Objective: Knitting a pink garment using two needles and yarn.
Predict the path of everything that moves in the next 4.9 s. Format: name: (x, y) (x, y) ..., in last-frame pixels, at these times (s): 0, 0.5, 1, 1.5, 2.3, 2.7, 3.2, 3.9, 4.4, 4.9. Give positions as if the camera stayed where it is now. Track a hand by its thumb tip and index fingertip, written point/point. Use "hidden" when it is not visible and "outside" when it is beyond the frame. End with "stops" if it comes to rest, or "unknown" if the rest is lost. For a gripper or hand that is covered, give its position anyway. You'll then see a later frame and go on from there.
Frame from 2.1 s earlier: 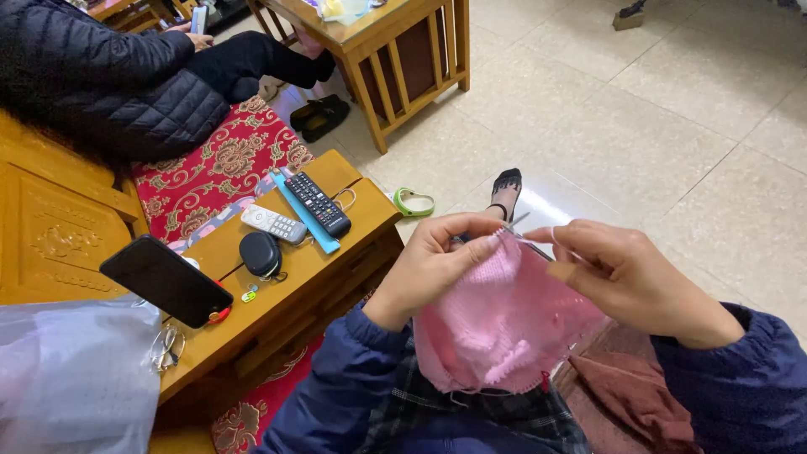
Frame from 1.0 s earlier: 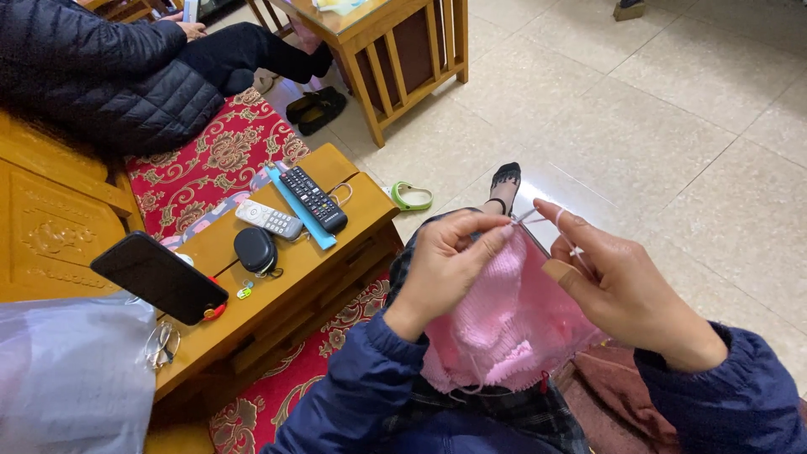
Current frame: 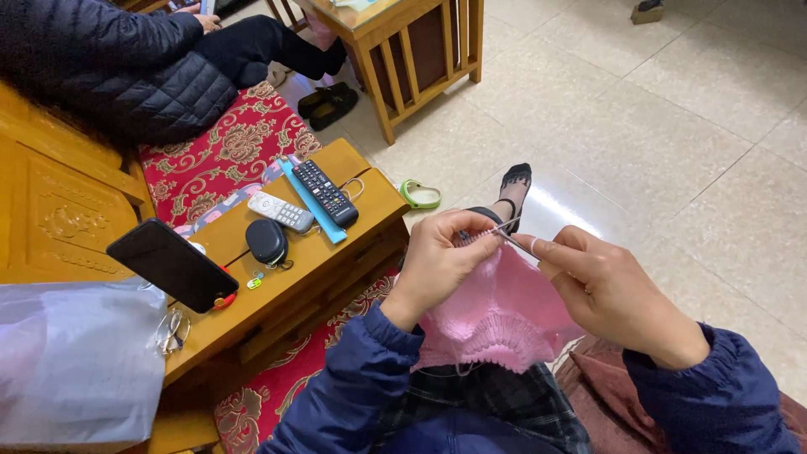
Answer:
metal knitting needle: (520, 245) (538, 238) (547, 262) (543, 244) (535, 239) (544, 237) (533, 233) (559, 276) (551, 246) (550, 226)
metal knitting needle: (503, 226) (518, 220) (506, 215) (518, 215) (507, 217) (520, 224) (510, 217) (526, 227) (518, 221) (526, 230)
left hand: (499, 236)/(500, 234) (503, 236)/(513, 220) (503, 223)/(510, 212) (511, 230)/(517, 216) (505, 227)/(512, 210) (519, 235)/(521, 226) (506, 227)/(514, 212) (525, 236)/(529, 224) (522, 230)/(525, 207) (522, 241)/(535, 226)
right hand: (554, 268)/(516, 238) (543, 253)/(536, 199) (545, 267)/(529, 206) (549, 262)/(536, 201) (564, 260)/(528, 228) (549, 251)/(533, 209) (568, 256)/(534, 226) (546, 267)/(552, 188) (561, 268)/(549, 224) (575, 242)/(546, 210)

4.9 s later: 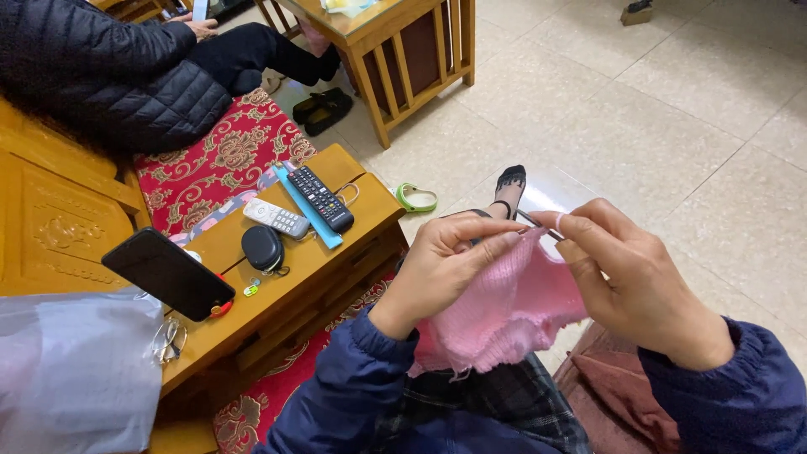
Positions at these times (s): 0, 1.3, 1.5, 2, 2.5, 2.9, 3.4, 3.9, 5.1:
metal knitting needle: (518, 232) (513, 231) (514, 228) (515, 217) (512, 223) (508, 225) (499, 217) (518, 221) (523, 217)
left hand: (515, 242)/(527, 228) (516, 243)/(526, 232) (504, 234)/(520, 220) (508, 233)/(511, 219) (504, 233)/(513, 217) (502, 236)/(514, 219) (491, 238)/(503, 213) (507, 240)/(521, 216) (514, 233)/(522, 225)
right hand: (567, 243)/(537, 211) (570, 250)/(541, 218) (579, 244)/(548, 216) (561, 255)/(534, 216) (568, 256)/(545, 219) (559, 243)/(524, 204) (564, 238)/(538, 207) (570, 254)/(542, 227) (571, 245)/(541, 223)

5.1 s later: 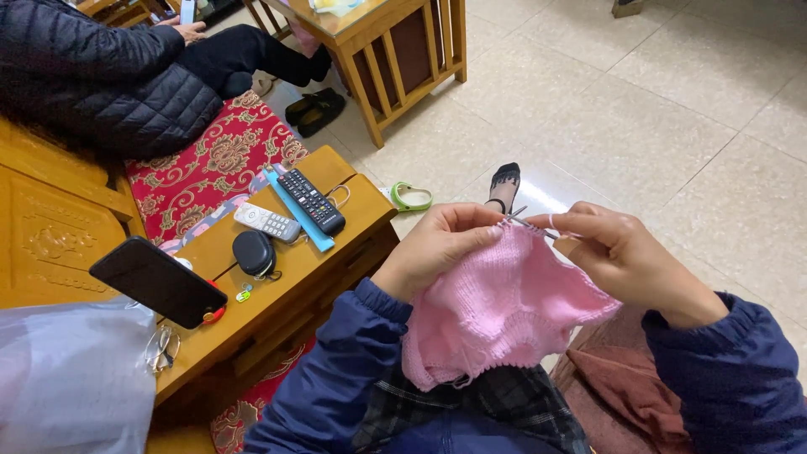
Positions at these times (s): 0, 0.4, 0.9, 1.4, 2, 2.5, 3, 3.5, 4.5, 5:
pink knitted garment: (502, 305) (497, 304) (493, 302) (495, 302) (498, 300) (503, 302) (511, 307) (508, 325) (508, 308) (511, 308)
metal knitting needle: (535, 228) (538, 230) (534, 220) (536, 216) (534, 223) (534, 226) (530, 232) (552, 289) (546, 229) (537, 221)
metal knitting needle: (511, 216) (516, 205) (514, 203) (513, 215) (510, 209) (510, 216) (516, 233) (540, 260) (525, 228) (508, 237)
left hand: (502, 233)/(510, 223) (505, 228)/(511, 213) (504, 229)/(509, 203) (512, 228)/(520, 214) (509, 219)/(508, 209) (513, 224)/(511, 206) (515, 237)/(516, 230) (540, 269)/(546, 262) (522, 236)/(530, 235) (532, 256)/(532, 248)
right hand: (559, 243)/(529, 221) (566, 247)/(529, 217) (554, 243)/(538, 186) (558, 244)/(531, 199) (551, 242)/(526, 206) (551, 243)/(532, 212) (575, 254)/(532, 230) (537, 295)/(531, 233) (562, 251)/(542, 213) (559, 247)/(536, 210)

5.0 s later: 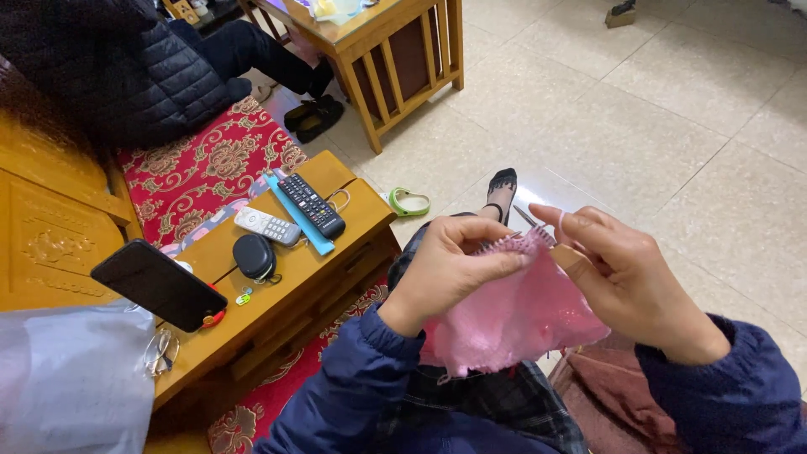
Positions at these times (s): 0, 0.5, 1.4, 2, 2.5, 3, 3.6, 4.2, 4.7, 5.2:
pink knitted garment: (511, 309) (504, 307) (508, 303) (505, 293) (518, 299) (508, 298) (515, 324) (513, 307) (518, 310) (510, 304)
metal knitting needle: (535, 224) (530, 236) (535, 223) (519, 214) (538, 236) (537, 223) (543, 287) (540, 240) (544, 254) (543, 244)
metal knitting needle: (507, 240) (509, 221) (507, 216) (502, 203) (504, 219) (509, 220) (542, 266) (520, 239) (524, 256) (525, 235)
left hand: (531, 258)/(530, 250) (505, 234)/(509, 222) (503, 223)/(513, 212) (498, 219)/(500, 208) (505, 227)/(509, 197) (504, 236)/(512, 220) (534, 272)/(542, 260) (517, 252)/(527, 239) (530, 260)/(538, 248) (515, 245)/(522, 239)
right hand: (556, 250)/(534, 214) (571, 260)/(532, 232) (574, 237)/(538, 208) (572, 240)/(531, 214) (551, 259)/(537, 207) (572, 245)/(533, 216) (537, 294)/(515, 226) (562, 253)/(535, 218) (543, 276)/(541, 206) (571, 257)/(540, 217)

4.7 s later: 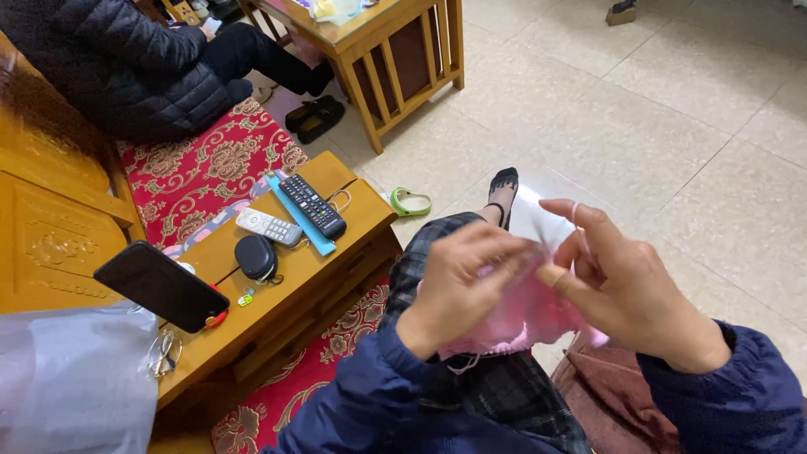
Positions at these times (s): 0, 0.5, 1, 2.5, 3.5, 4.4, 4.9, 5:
metal knitting needle: (545, 252) (544, 242) (528, 232) (546, 270) (554, 255) (553, 259) (530, 253) (532, 249)
metal knitting needle: (525, 255) (525, 233) (510, 217) (531, 257) (540, 241) (536, 242) (520, 235) (521, 233)
left hand: (531, 259)/(539, 247) (516, 244)/(523, 238) (504, 235)/(507, 223) (533, 266)/(539, 259) (528, 246)/(533, 245) (521, 251)/(531, 250) (511, 253)/(518, 245) (514, 250)/(519, 243)
right hand: (544, 275)/(542, 204) (572, 255)/(540, 215) (565, 260)/(532, 230) (544, 299)/(529, 232) (557, 264)/(551, 214) (588, 271)/(558, 226) (575, 277)/(538, 252) (572, 281)/(541, 248)

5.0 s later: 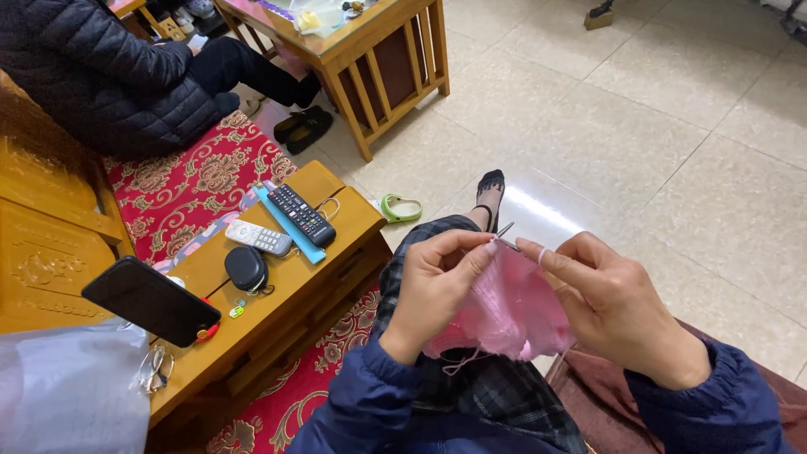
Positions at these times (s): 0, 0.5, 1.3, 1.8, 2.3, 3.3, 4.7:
pink knitted garment: (508, 305) (520, 309) (513, 302) (538, 320) (516, 302) (517, 305) (526, 315)
metal knitting needle: (512, 247) (532, 258) (528, 250) (547, 264) (529, 235) (528, 252) (532, 254)
metal knitting needle: (501, 232) (506, 239) (504, 234) (524, 249) (515, 238) (506, 233) (523, 259)
left hand: (494, 249)/(499, 241) (495, 252)/(504, 238) (499, 248)/(503, 241) (514, 263)/(516, 241) (511, 251)/(521, 238) (496, 247)/(497, 237) (520, 271)/(529, 255)
right hand: (552, 276)/(520, 246) (558, 276)/(537, 236) (554, 273)/(527, 237) (574, 285)/(558, 248) (564, 245)/(536, 223) (554, 274)/(545, 213) (546, 287)/(540, 214)

